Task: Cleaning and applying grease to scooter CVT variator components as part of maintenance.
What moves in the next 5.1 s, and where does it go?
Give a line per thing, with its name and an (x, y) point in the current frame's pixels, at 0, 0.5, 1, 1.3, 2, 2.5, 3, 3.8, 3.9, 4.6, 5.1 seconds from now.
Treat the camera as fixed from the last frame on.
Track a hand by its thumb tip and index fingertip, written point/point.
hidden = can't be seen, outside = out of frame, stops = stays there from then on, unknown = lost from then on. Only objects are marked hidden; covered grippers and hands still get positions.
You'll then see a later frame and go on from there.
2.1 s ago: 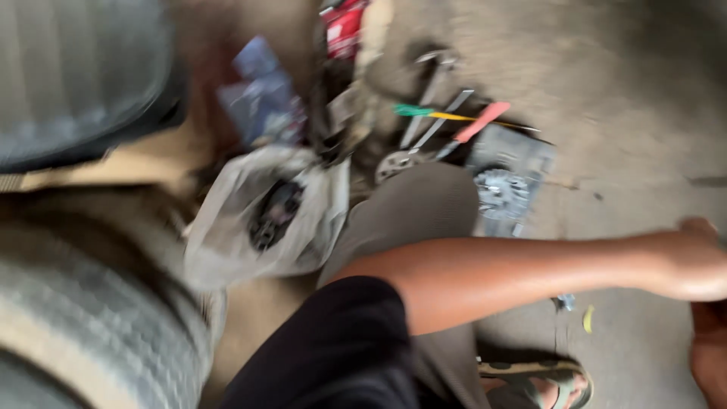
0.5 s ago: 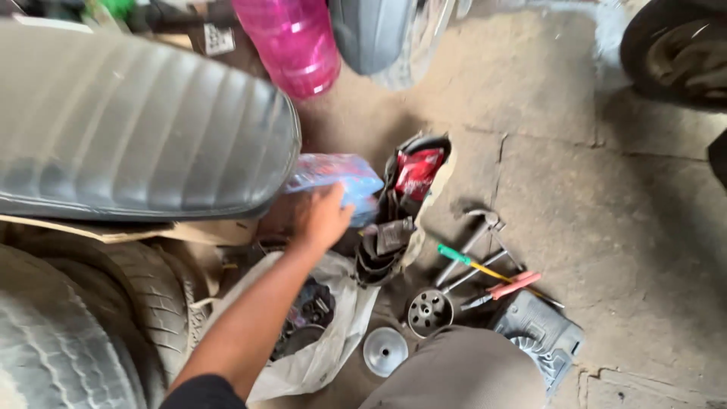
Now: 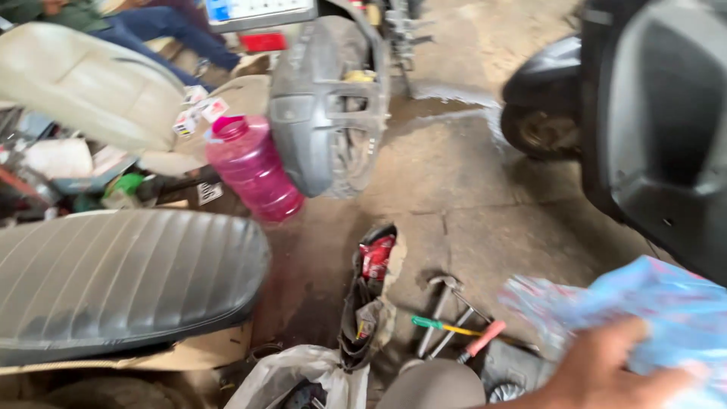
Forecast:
blue and red patterned plastic bag: (636, 320) outside outside (654, 271) (513, 210) stops
blue and orange parts box: hidden hidden (643, 346) (665, 365) outside outside outside outside outside outside outside
left hand: (681, 392)/(675, 361) outside (657, 329)/(661, 333) (637, 312)/(672, 329) outside outside outside outside outside outside outside

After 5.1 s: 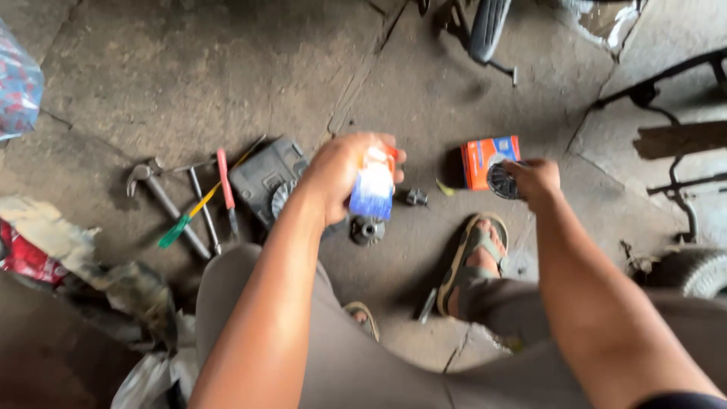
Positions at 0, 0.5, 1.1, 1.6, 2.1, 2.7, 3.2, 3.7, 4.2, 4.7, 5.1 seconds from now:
metal variator pulley: (505, 178) (507, 160) stops
small orange and blue roller packet: (375, 182) (391, 179) (449, 191) (434, 193) (436, 196) (457, 182) (454, 157) (452, 173) (449, 208) (449, 185) (440, 194)
left hand: (374, 136)/(395, 147) (393, 132)/(384, 159) (469, 151)/(456, 157) (445, 135)/(445, 158) (449, 137)/(443, 157) (466, 146)/(460, 160) (451, 141)/(461, 145) (465, 158)/(465, 161) (450, 173)/(448, 181) (444, 161)/(435, 165) (444, 161)/(431, 174)
right hand: (499, 167)/(510, 171) (528, 161)/(536, 170) (472, 174)/(476, 175) (465, 185)/(448, 164) (460, 184)/(449, 177) (469, 176)/(474, 179) (458, 174)/(469, 160) (473, 164)/(480, 157) (478, 183)/(474, 172) (463, 184)/(474, 159) (451, 187)/(461, 184)

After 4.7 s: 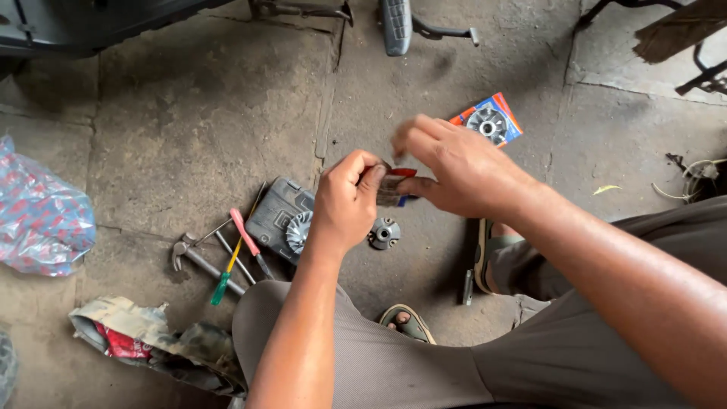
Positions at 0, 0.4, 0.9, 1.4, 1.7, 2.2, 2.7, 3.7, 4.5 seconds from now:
small orange and blue roller packet: (396, 186) (392, 197) (400, 230) (383, 206) (381, 198) (406, 238) (366, 215) (416, 186) (359, 213)
left hand: (386, 166)/(383, 171) (389, 165)/(385, 179) (393, 187)/(401, 193) (383, 163)/(386, 177) (391, 161)/(388, 179) (398, 192)/(402, 197) (350, 156)/(360, 176) (383, 208)/(384, 167) (420, 235)/(397, 223)
right hand: (405, 183)/(406, 157) (400, 188)/(409, 182) (414, 212)/(416, 208) (391, 194)/(402, 184) (402, 183)/(407, 180) (411, 216)/(419, 211) (374, 231)/(364, 220) (439, 161)/(440, 157) (427, 183)/(427, 178)

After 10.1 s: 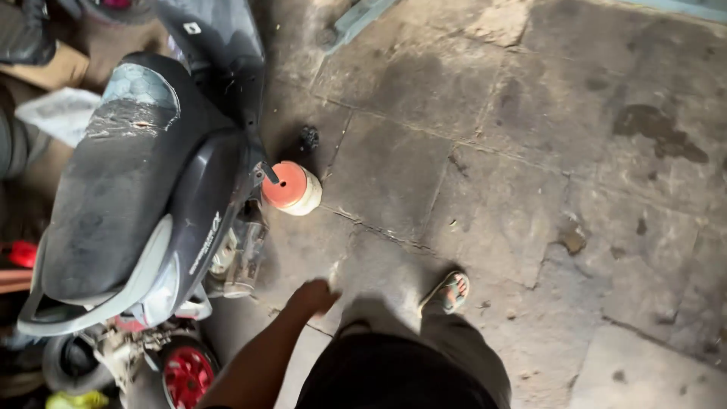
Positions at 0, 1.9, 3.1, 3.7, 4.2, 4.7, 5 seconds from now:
handful of yellow-green variator rollers: hidden hidden hidden hidden (305, 104) (307, 44) (375, 1)
left hand: (340, 293)/(324, 298) (466, 106)/(475, 109) (307, 135)/(309, 138) (307, 159)/(308, 166) (296, 118)/(297, 104) (290, 55)/(301, 43) outside

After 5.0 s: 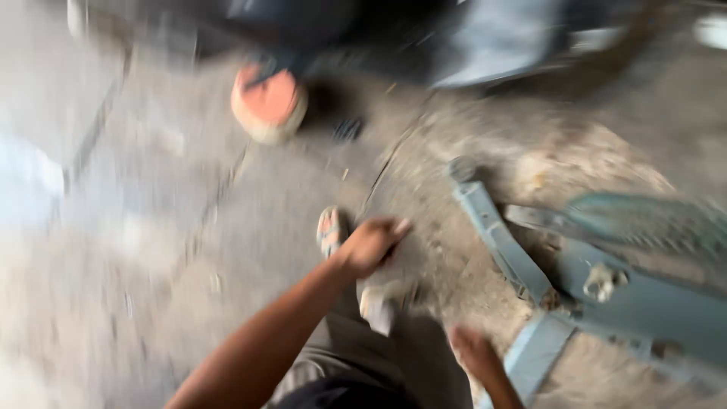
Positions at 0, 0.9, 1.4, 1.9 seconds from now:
handful of yellow-green variator rollers: (410, 266) outside outside outside
left hand: (406, 224)/(396, 248) outside outside outside
right hand: (463, 331)/(458, 334) outside outside outside

